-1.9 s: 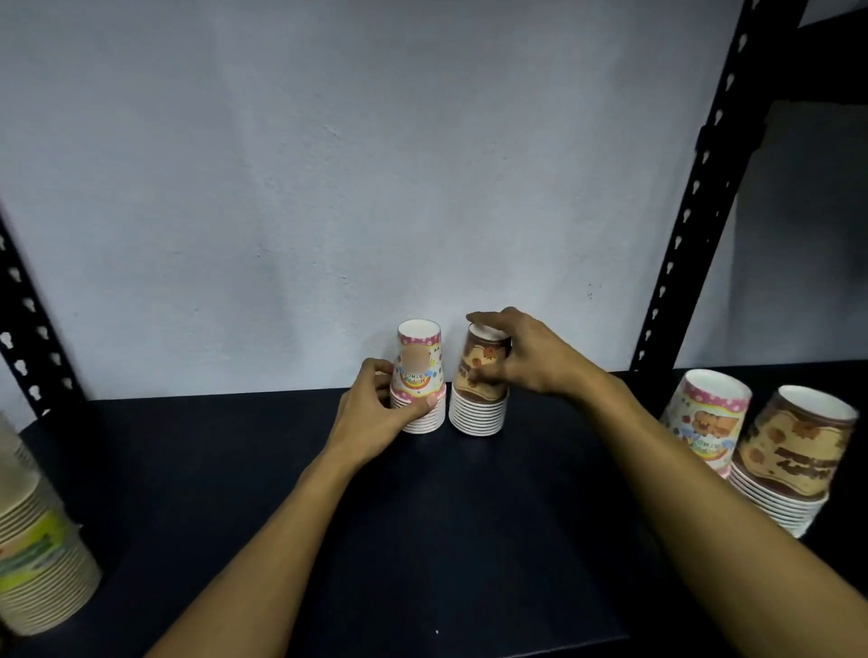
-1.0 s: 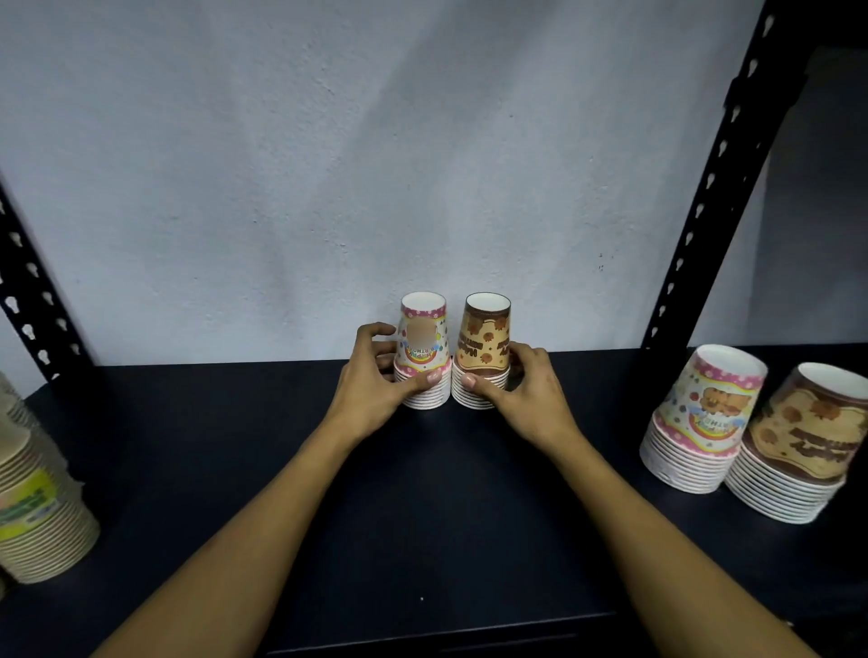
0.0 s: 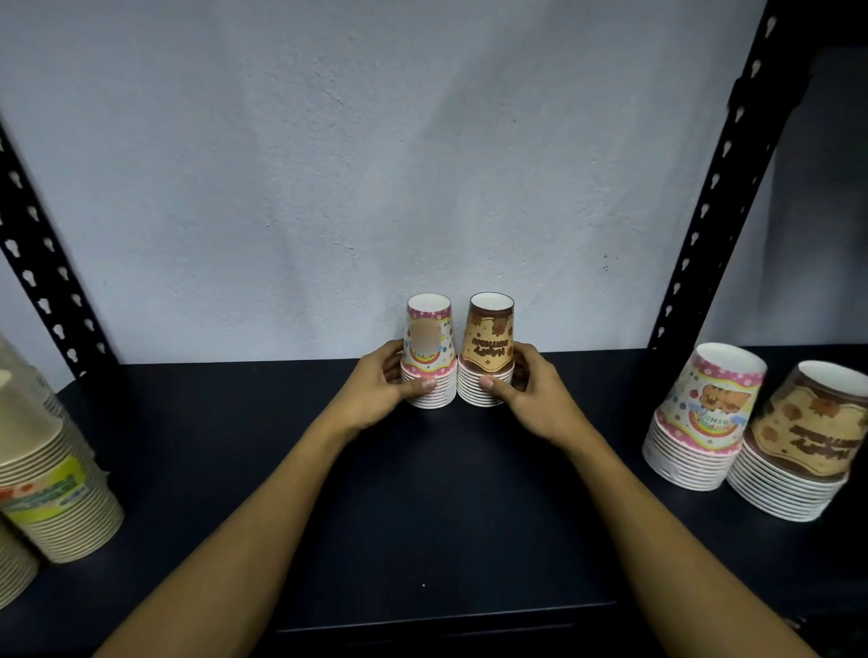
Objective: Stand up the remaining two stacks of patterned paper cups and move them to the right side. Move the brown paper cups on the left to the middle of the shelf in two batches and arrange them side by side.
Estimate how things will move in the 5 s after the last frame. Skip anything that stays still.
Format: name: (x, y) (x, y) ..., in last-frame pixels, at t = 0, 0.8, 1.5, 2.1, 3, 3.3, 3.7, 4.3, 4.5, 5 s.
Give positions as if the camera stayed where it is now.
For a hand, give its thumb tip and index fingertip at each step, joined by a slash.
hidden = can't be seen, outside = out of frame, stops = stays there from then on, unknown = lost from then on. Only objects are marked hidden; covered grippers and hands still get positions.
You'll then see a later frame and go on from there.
pink patterned paper cup stack: (429, 350) (447, 358) (611, 475) (720, 465) (672, 424) stops
brown patterned paper cup stack: (487, 349) (506, 359) (717, 501) (831, 487) (764, 430) stops
plain brown paper cup stack: hidden outside outside outside outside outside outside outside outside (110, 464)
plain brown paper cup stack: (47, 475) (47, 475) (47, 475) (47, 475) (47, 475) (47, 475) (47, 475) (47, 475) (30, 471) (181, 437)
left hand: (432, 389)/(419, 346) (459, 402)/(432, 354) (633, 559)/(594, 460) (745, 539)/(676, 457) (688, 529)/(612, 458) (615, 589)/(581, 509) (310, 636)/(293, 545) outside outside (122, 514)/(74, 480)
right hand: (480, 380)/(499, 345) (488, 389)/(521, 367) (691, 567)/(742, 516) (811, 545)/(850, 499) (768, 551)/(806, 518) (654, 614)/(657, 536) (396, 592)/(423, 502) (85, 562)/(126, 483) (12, 522)/(88, 430) (159, 487)/(190, 418)

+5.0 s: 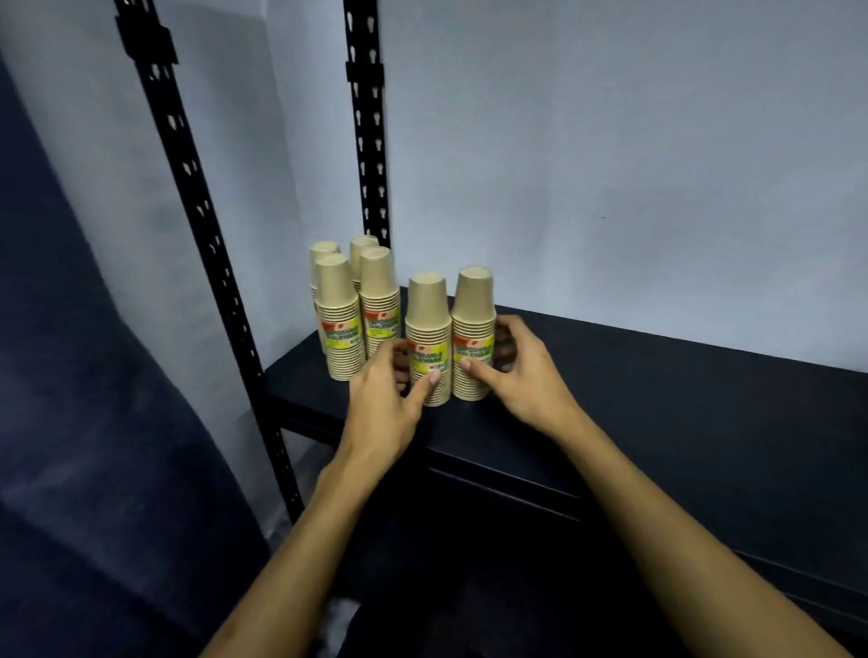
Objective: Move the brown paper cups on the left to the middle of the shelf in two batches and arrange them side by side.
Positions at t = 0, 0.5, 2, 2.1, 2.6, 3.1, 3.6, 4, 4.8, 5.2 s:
plain brown paper cup stack: (429, 339) (596, 338) (598, 285) (598, 283) (600, 278) (605, 274) (609, 268) (597, 268) stops
plain brown paper cup stack: (473, 334) (653, 353) (637, 287) (636, 285) (638, 279) (643, 274) (649, 266) (640, 271) stops
plain brown paper cup stack: (339, 317) (339, 317) (339, 317) (339, 317) (339, 317) (339, 317) (339, 317) (339, 317) (339, 317) (313, 303)
plain brown paper cup stack: (380, 301) (380, 301) (380, 301) (380, 301) (380, 301) (380, 301) (380, 301) (380, 301) (380, 301) (354, 295)
left hand: (439, 371)/(413, 342) (595, 373)/(577, 336) (616, 265)/(605, 234) (615, 265)/(604, 233) (611, 266)/(590, 237) (613, 268)/(588, 240) (612, 291)/(581, 250) (583, 362)/(535, 311) (382, 327)/(365, 285) (347, 268)/(322, 254)
right hand: (461, 361)/(480, 323) (624, 382)/(658, 351) (632, 275)/(647, 251) (632, 274)/(647, 251) (632, 275)/(645, 252) (634, 275)/(643, 249) (632, 277)/(643, 252) (610, 362)/(642, 336) (419, 335)/(433, 310) (364, 281)/(383, 257)

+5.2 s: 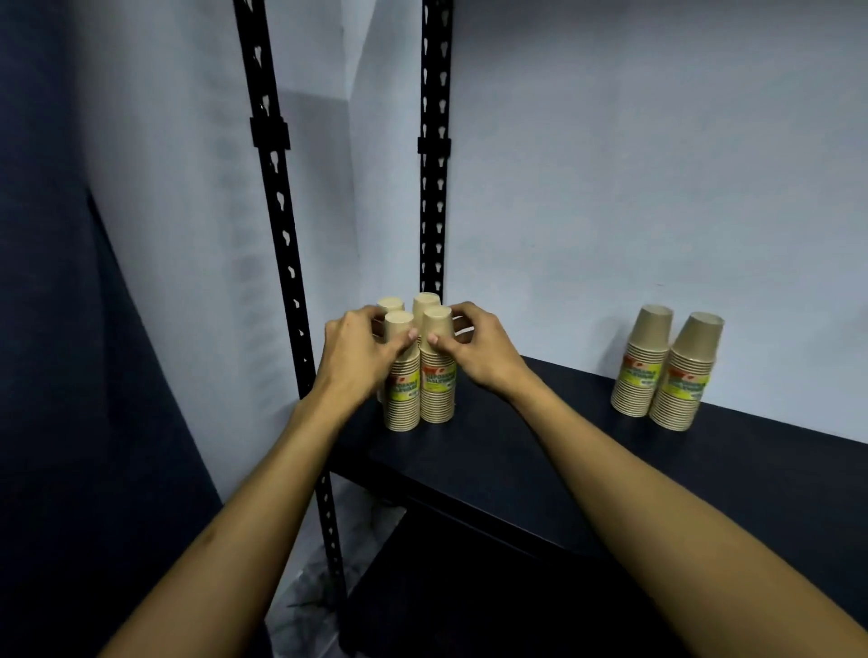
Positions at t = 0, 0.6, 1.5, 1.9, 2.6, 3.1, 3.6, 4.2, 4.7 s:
plain brown paper cup stack: (401, 372) (463, 381) (670, 421) (657, 417) (658, 397) (658, 377) (667, 372) (660, 369) (660, 369)
plain brown paper cup stack: (438, 365) (502, 378) (722, 436) (713, 431) (709, 411) (704, 390) (709, 383) (713, 377) (713, 377)
left hand: (414, 327)/(390, 311) (478, 341)/(459, 325) (676, 408)/(650, 363) (649, 475)/(629, 421) (648, 449)/(633, 396) (644, 431)/(616, 392) (643, 425)/(620, 388) (624, 450)/(596, 413) (534, 498)/(518, 444)
right hand: (428, 338)/(445, 315) (495, 350)/(511, 325) (701, 413)/(736, 385) (682, 481)/(701, 445) (680, 459)/(690, 423) (672, 442)/(691, 415) (670, 435)/(691, 412) (679, 480)/(713, 453) (557, 492)/(572, 454)

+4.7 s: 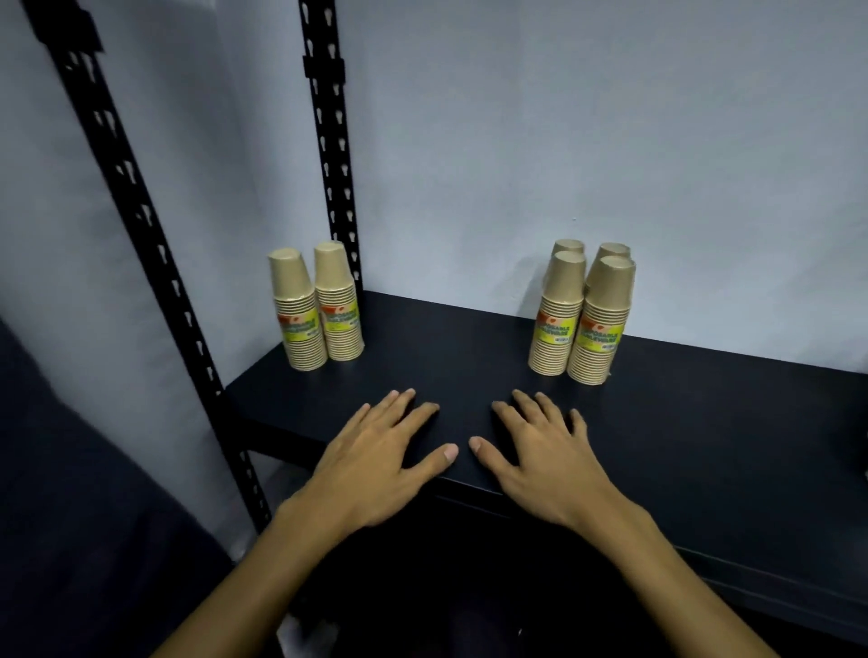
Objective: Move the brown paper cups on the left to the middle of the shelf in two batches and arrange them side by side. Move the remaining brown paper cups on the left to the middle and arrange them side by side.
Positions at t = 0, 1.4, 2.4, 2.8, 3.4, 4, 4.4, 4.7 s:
plain brown paper cup stack: (297, 311) (297, 316) (540, 374) (568, 383) (573, 383) (562, 345) (560, 339) (559, 339)
plain brown paper cup stack: (339, 301) (340, 309) (596, 384) (626, 394) (629, 397) (608, 354) (606, 345) (606, 344)
left hand: (451, 445)/(436, 394) (325, 358)/(292, 339) (554, 438)/(526, 391) (586, 452)/(552, 389) (598, 344)/(592, 293) (585, 311)/(575, 270) (583, 300)/(576, 258) (582, 302)/(571, 259)
right hand: (474, 436)/(492, 396) (331, 354)/(347, 324) (572, 444)/(594, 400) (601, 459)/(624, 409) (636, 376)/(645, 321) (611, 331)/(628, 284) (609, 321)/(631, 275) (608, 318)/(632, 273)

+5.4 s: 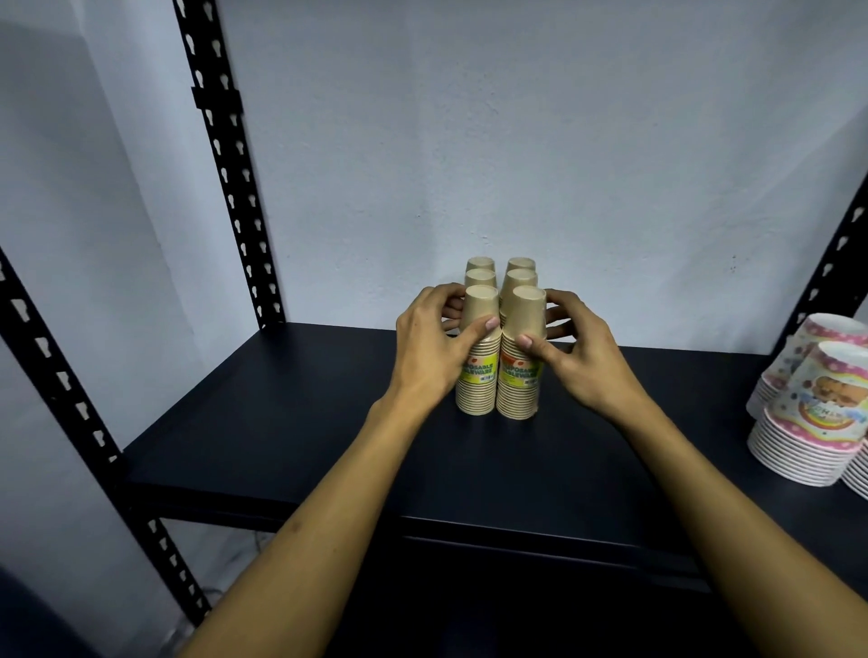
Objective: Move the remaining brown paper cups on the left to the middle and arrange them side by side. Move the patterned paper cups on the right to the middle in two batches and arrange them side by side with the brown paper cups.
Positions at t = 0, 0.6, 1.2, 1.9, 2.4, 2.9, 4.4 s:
brown patterned paper cup stack: (859, 473) (859, 473) (859, 473) (859, 473) (859, 473) (859, 473) outside
plain brown paper cup stack: (477, 351) (477, 350) (476, 351) (465, 372) (469, 382) stops
plain brown paper cup stack: (521, 354) (521, 353) (520, 353) (512, 376) stops
left hand: (494, 315)/(462, 284) (449, 281)/(438, 284) (453, 304)/(491, 317) (454, 319)/(487, 334) (413, 348)/(412, 349) (434, 483)/(396, 431) outside/(861, 326)
right hand: (520, 334)/(534, 293) (564, 305)/(563, 304) (548, 301)/(502, 313) (533, 323)/(492, 338) (575, 362)/(562, 362) (578, 483)/(587, 441) outside

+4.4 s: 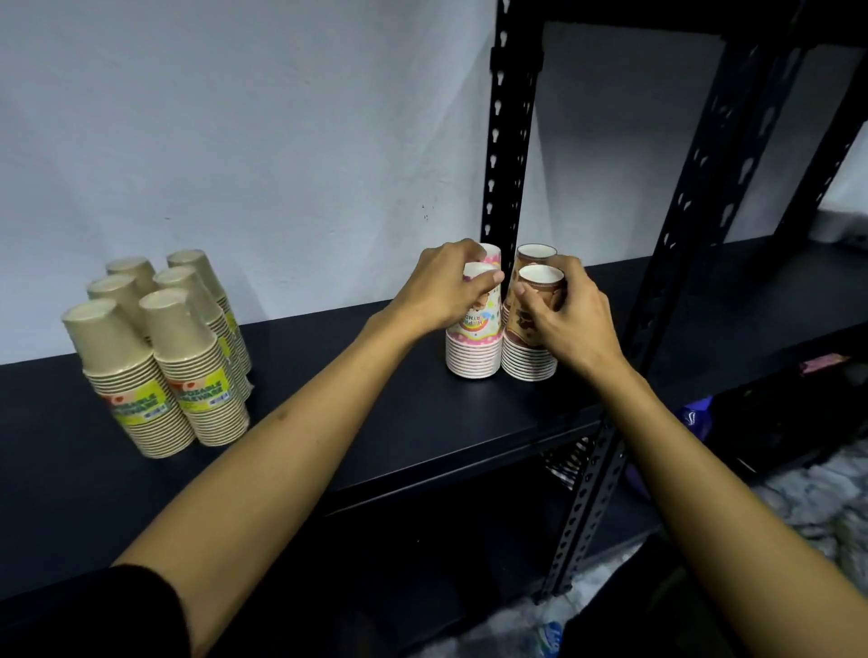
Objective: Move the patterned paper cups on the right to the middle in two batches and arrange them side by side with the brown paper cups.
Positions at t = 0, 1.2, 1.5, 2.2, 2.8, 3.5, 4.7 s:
pink patterned paper cup stack: (475, 323) (304, 366) (290, 357) (256, 325) (252, 326) (254, 309) (254, 309)
brown patterned paper cup stack: (532, 323) (366, 350) (350, 342) (314, 311) (311, 313) (321, 300) (321, 300)
pink patterned paper cup stack: (488, 255) (488, 255) (488, 255) (488, 255) (488, 255) (488, 255) (468, 298)
brown patterned paper cup stack: (534, 256) (534, 256) (534, 256) (534, 256) (534, 256) (534, 256) (520, 292)
left hand: (500, 271)/(481, 250) (318, 322)/(318, 290) (297, 316)/(301, 297) (259, 287)/(267, 272) (265, 289)/(264, 279) (305, 276)/(306, 228) (497, 343)/(454, 315)
right hand: (520, 286)/(541, 267) (349, 318)/(359, 273) (347, 319)/(346, 268) (313, 294)/(311, 249) (305, 296)/(316, 251) (335, 324)/(358, 275) (511, 338)/(536, 292)

